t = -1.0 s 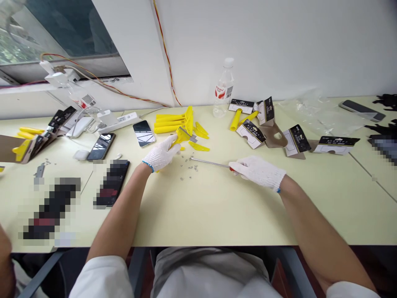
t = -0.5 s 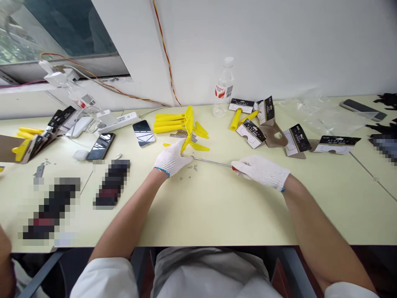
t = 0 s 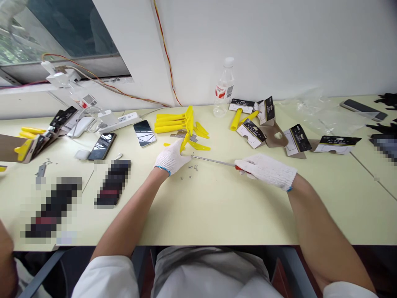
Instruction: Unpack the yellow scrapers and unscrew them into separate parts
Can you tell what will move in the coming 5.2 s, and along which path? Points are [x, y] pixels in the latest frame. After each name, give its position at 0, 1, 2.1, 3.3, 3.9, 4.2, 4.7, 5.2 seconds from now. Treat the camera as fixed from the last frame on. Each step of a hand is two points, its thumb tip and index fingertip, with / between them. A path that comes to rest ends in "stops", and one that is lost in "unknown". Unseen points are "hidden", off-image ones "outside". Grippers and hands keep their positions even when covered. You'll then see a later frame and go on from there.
red-handled screwdriver: [232, 166] [231, 165] hidden [221, 157] stops
yellow scraper: [184, 143] [184, 143] [173, 153] [177, 139] stops
left hand: [191, 157]/[184, 144] [190, 158]/[187, 151] [185, 142]/[182, 143] [182, 144]/[180, 149] [183, 142]/[177, 147] [184, 144]/[182, 147] stops
right hand: [232, 163]/[245, 175] [235, 171]/[244, 175] unknown

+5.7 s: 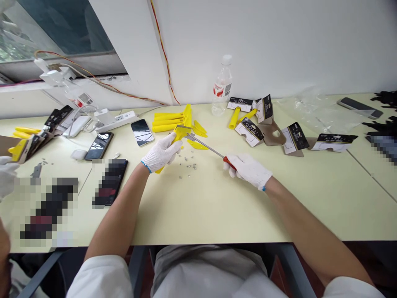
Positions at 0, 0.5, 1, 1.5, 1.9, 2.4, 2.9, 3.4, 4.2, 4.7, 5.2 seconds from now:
red-handled screwdriver: [220, 156] [220, 155] [221, 155] [220, 155] [218, 157] [218, 156] [219, 157] [220, 156] [219, 156] [220, 155] [229, 149]
left hand: [182, 143]/[180, 147] [182, 143]/[179, 146] [181, 143]/[178, 147] [180, 144]/[177, 148] [179, 143]/[176, 147] [180, 144]/[176, 147] [180, 144]/[176, 148] [179, 144]/[174, 147] [178, 143]/[173, 147] stops
right hand: [223, 154]/[227, 169] [220, 158]/[230, 167] [223, 153]/[229, 168] [220, 159]/[232, 165] [219, 162]/[229, 169] [219, 160]/[226, 168] [223, 155]/[227, 171] [222, 157]/[229, 170] [222, 157]/[227, 169] [221, 158]/[234, 166] [232, 152]/[234, 156]

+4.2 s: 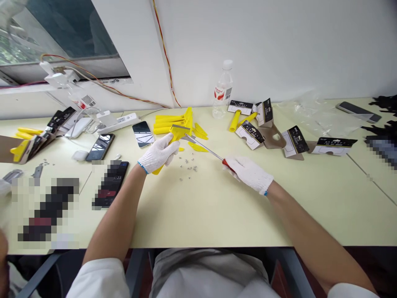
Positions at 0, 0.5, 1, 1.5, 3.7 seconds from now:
red-handled screwdriver: [220, 159] [221, 158] [230, 151] [234, 156] [234, 156]
yellow scraper: [175, 138] [173, 139] [172, 140] [172, 156] [165, 159]
left hand: [179, 145]/[173, 149] [177, 143]/[172, 149] [177, 144]/[172, 152] [181, 157]/[174, 165] [174, 160]/[165, 171]
right hand: [223, 159]/[227, 172] [221, 161]/[234, 168] [232, 155]/[234, 158] [198, 154]/[200, 148] [186, 152]/[191, 151]

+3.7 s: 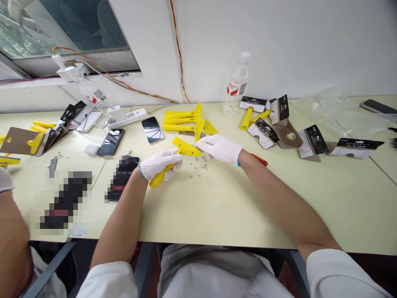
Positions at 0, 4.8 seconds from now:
yellow scraper: [176, 156] [183, 113]
yellow scraper: [247, 117] [216, 149]
black and white cardboard sleeve: [252, 104] [208, 131]
left hand: [186, 158]/[176, 169] [198, 120]/[185, 134]
right hand: [197, 149]/[201, 148] [217, 132]/[220, 122]

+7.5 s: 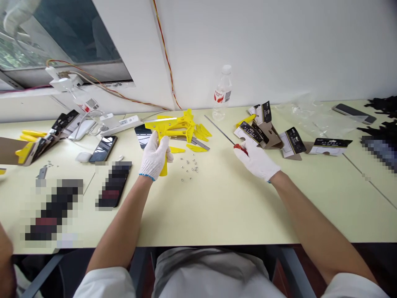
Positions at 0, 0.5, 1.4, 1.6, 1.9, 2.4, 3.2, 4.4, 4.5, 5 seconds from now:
red-handled screwdriver: [233, 144] [216, 160] [214, 164] [214, 163] [214, 164] [217, 168] stops
yellow scraper: [161, 142] [168, 142] [174, 146] [174, 146] [174, 146] [175, 145] [176, 143] stops
left hand: [173, 136]/[166, 139] [177, 146]/[173, 135] [179, 150]/[178, 138] [179, 149]/[177, 138] [178, 150]/[177, 138] [177, 150]/[178, 141] [177, 149]/[179, 141] [179, 150]/[177, 138] stops
right hand: [234, 150]/[241, 155] [218, 164]/[218, 174] [216, 166]/[218, 178] [215, 166]/[218, 178] [216, 166]/[218, 178] [218, 167]/[220, 182] [216, 168]/[221, 181] [216, 168]/[225, 179] [216, 168]/[224, 180] [217, 165]/[225, 179]

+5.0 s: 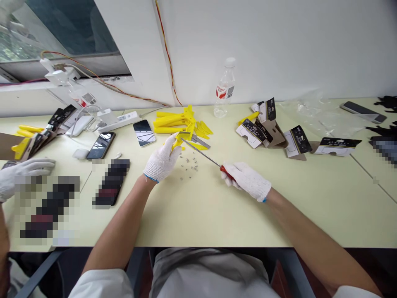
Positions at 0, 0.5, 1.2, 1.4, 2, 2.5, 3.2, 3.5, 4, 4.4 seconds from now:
right hand: [218, 164]/[226, 179] [218, 164]/[226, 179] [218, 165]/[224, 179] [215, 169]/[227, 178] [219, 165]/[223, 180] [218, 163]/[221, 180] [214, 174]/[223, 176] stops

